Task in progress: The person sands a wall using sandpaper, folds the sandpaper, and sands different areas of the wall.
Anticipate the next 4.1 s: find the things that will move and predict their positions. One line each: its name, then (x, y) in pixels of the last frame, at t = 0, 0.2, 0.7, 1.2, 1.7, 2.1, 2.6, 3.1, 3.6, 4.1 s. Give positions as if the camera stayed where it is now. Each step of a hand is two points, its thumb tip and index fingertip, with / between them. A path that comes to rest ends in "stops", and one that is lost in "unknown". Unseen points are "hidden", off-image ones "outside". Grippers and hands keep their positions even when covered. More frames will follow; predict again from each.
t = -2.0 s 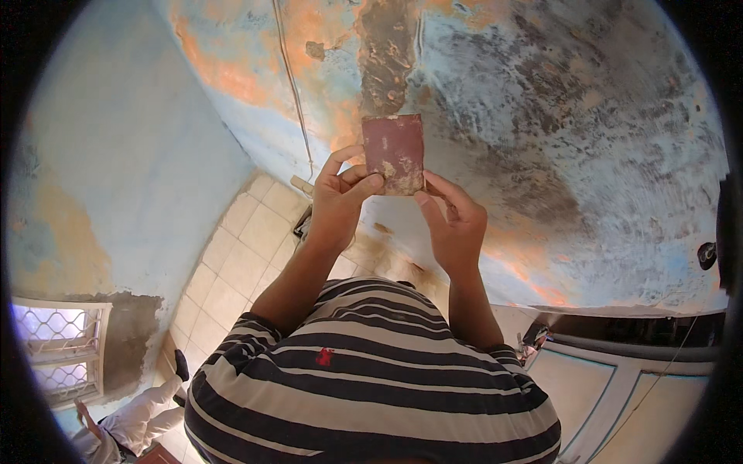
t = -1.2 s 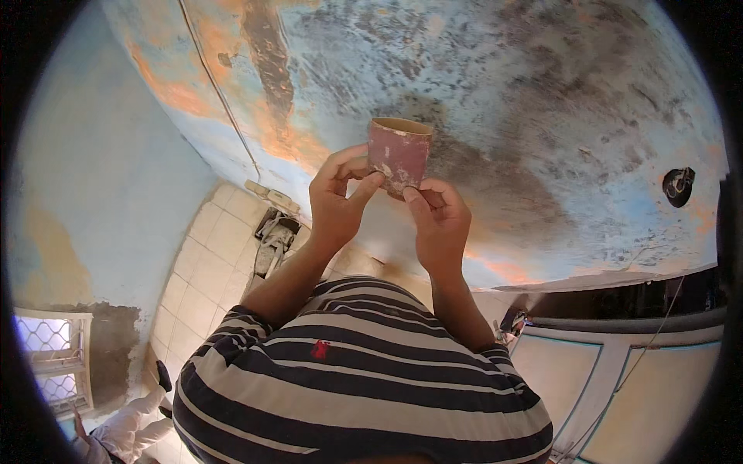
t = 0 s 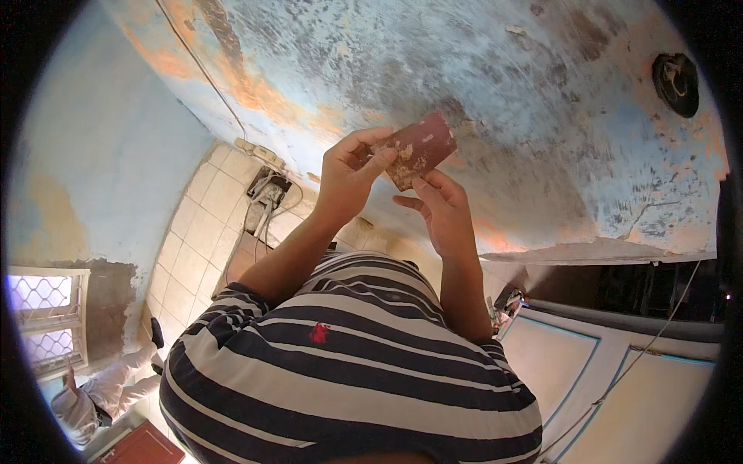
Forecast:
maroon sandpaper: (416, 150) (400, 143) (313, 106) (242, 91) (240, 101) (293, 119) (389, 153) (415, 184) (391, 167) (327, 126)
left hand: (390, 154)/(389, 132) (372, 150)/(369, 127) (286, 118)/(284, 99) (222, 107)/(223, 92) (223, 117)/(223, 98) (271, 119)/(281, 102) (366, 147)/(374, 137) (395, 170)/(399, 167) (367, 156)/(371, 150) (302, 112)/(307, 109)
right hand: (417, 178)/(404, 171) (402, 175)/(394, 176) (323, 138)/(322, 139) (254, 119)/(255, 117) (247, 111)/(266, 93) (307, 122)/(334, 101) (406, 153)/(433, 136) (433, 182)/(455, 161) (408, 162)/(421, 144) (343, 123)/(358, 109)

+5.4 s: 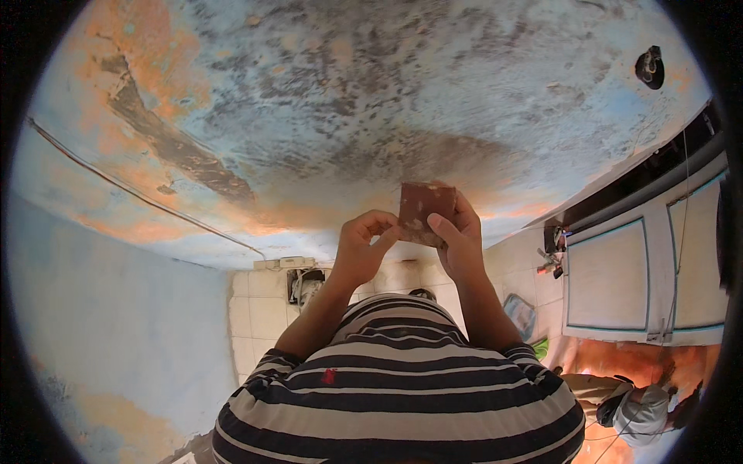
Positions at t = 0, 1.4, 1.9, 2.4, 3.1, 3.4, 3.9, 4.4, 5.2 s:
maroon sandpaper: (426, 213) hidden hidden outside hidden hidden hidden hidden hidden
left hand: (398, 229)/(399, 227) (236, 73)/(196, 33) (239, 75)/(209, 36) (240, 82)/(213, 46) (240, 88)/(222, 51) (239, 91)/(224, 55) stops
right hand: (432, 210)/(431, 190) outside unknown

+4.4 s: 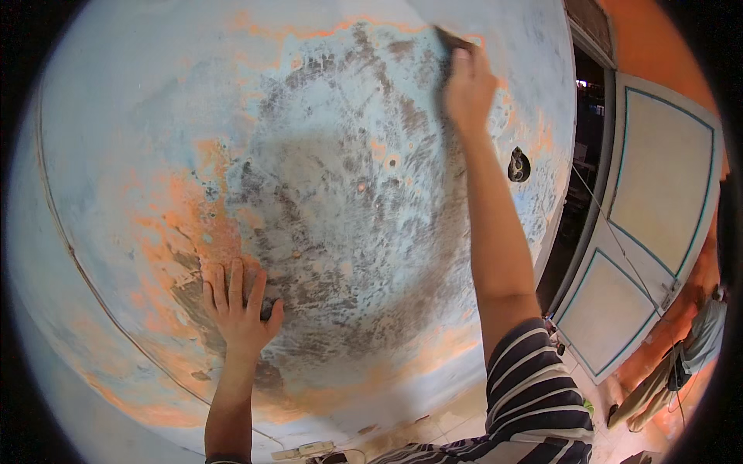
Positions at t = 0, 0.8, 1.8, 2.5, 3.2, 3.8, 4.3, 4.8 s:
maroon sandpaper: (459, 43) (426, 37) (470, 51) (501, 45) (479, 65) (482, 49) (411, 82) (253, 156)
left hand: (275, 297)/(261, 271) (273, 298)/(261, 273) (281, 292)/(268, 268) (425, 87)/(440, 51) (432, 83)/(446, 43) (304, 116)/(322, 59) (210, 185)/(211, 127) (197, 228)/(179, 184)
right hand: (451, 46)/(438, 31) (418, 58)/(402, 42) (485, 72)/(470, 51) (495, 60)/(483, 49) (488, 71)/(475, 66) (474, 63)/(466, 48) (430, 88)/(412, 73) (280, 160)/(249, 160)

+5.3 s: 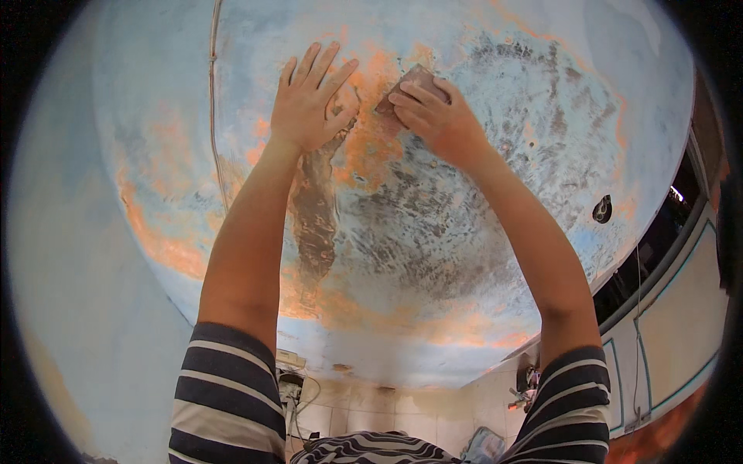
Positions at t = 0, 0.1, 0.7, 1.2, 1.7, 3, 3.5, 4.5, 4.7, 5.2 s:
maroon sandpaper: (411, 96) (479, 59) (499, 125) (480, 316) (528, 280) (530, 225) (457, 194) (391, 174) (416, 124) (425, 96)
left hand: (353, 103)/(358, 64) (351, 104)/(357, 65) (348, 102)/(349, 61) (383, 243)/(355, 218) (401, 272)/(385, 274) (412, 260)/(375, 257) (370, 240)/(325, 227) (342, 243)/(301, 225) (344, 245)/(302, 225) (324, 240)/(285, 220)
right hand: (432, 101)/(416, 90) (439, 93)/(425, 78) (468, 147)/(463, 125) (487, 321)/(490, 312) (534, 292)/(538, 280) (503, 241)/(513, 233) (457, 206)/(460, 175) (404, 183)/(384, 177) (410, 169)/(393, 162) (401, 143)/(389, 122)

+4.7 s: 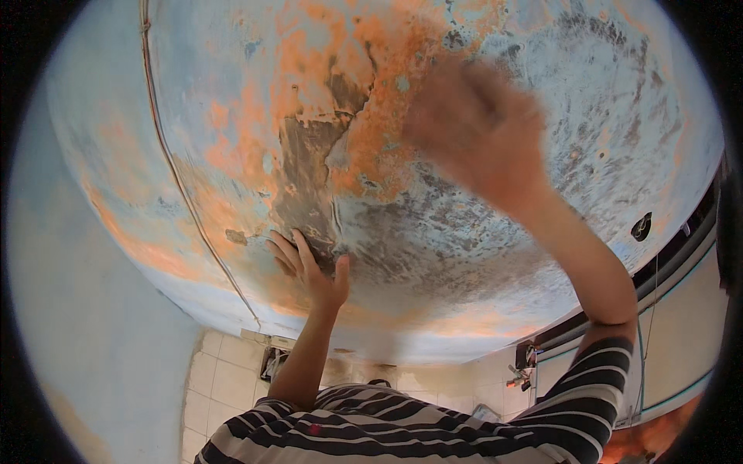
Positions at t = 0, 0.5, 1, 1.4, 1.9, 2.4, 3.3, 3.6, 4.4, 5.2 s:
maroon sandpaper: (453, 102) (473, 63) (387, 160) (424, 85) (440, 218) (568, 277) (635, 267) (633, 259) (620, 252) (633, 228)
left hand: (347, 253)/(293, 228) (321, 246)/(270, 223) (328, 248)/(272, 230) (325, 250)/(273, 231) unknown
right hand: (440, 166)/(417, 157) (432, 130)/(416, 99) (390, 185)/(364, 158) (407, 143)/(380, 116) (439, 228)/(430, 204) (552, 273)/(568, 266) (613, 260)/(625, 252) (613, 257)/(626, 248) (613, 257)/(630, 245) (632, 235)/(646, 224)

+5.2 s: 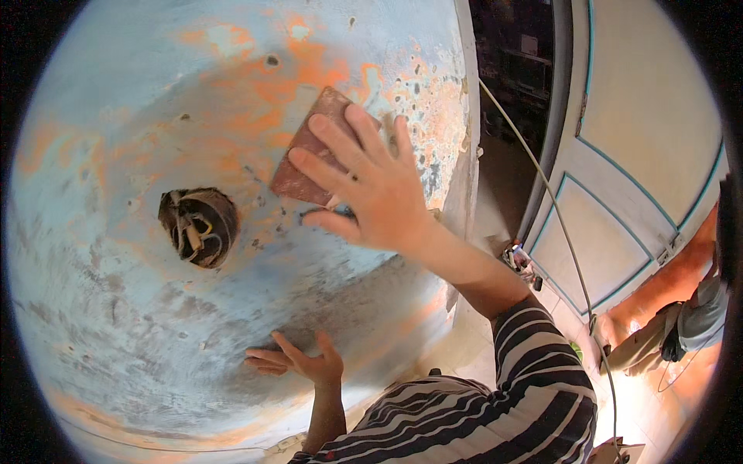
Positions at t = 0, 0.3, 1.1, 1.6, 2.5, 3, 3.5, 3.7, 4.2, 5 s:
maroon sandpaper: (325, 148) (295, 157) (338, 276) (201, 366) (239, 379) (245, 359) (378, 281) (410, 240) (393, 238) (406, 235)
left hand: (319, 330)/(271, 331) (321, 338)/(279, 333) (250, 394)/(204, 393) (218, 414)/(177, 409) (250, 410)/(227, 404) (269, 414)/(238, 410) (282, 387)/(242, 396) (279, 377)/(240, 392) (312, 359)/(266, 374) unknown
right hand: (343, 157)/(352, 98) (302, 214)/(273, 160) (293, 308)/(301, 271) (211, 367)/(195, 343) (242, 386)/(237, 372) (256, 361)/(253, 344) (345, 295)/(356, 271) (374, 265)/(388, 235) (371, 263)/(382, 226) (372, 267)/(389, 225)

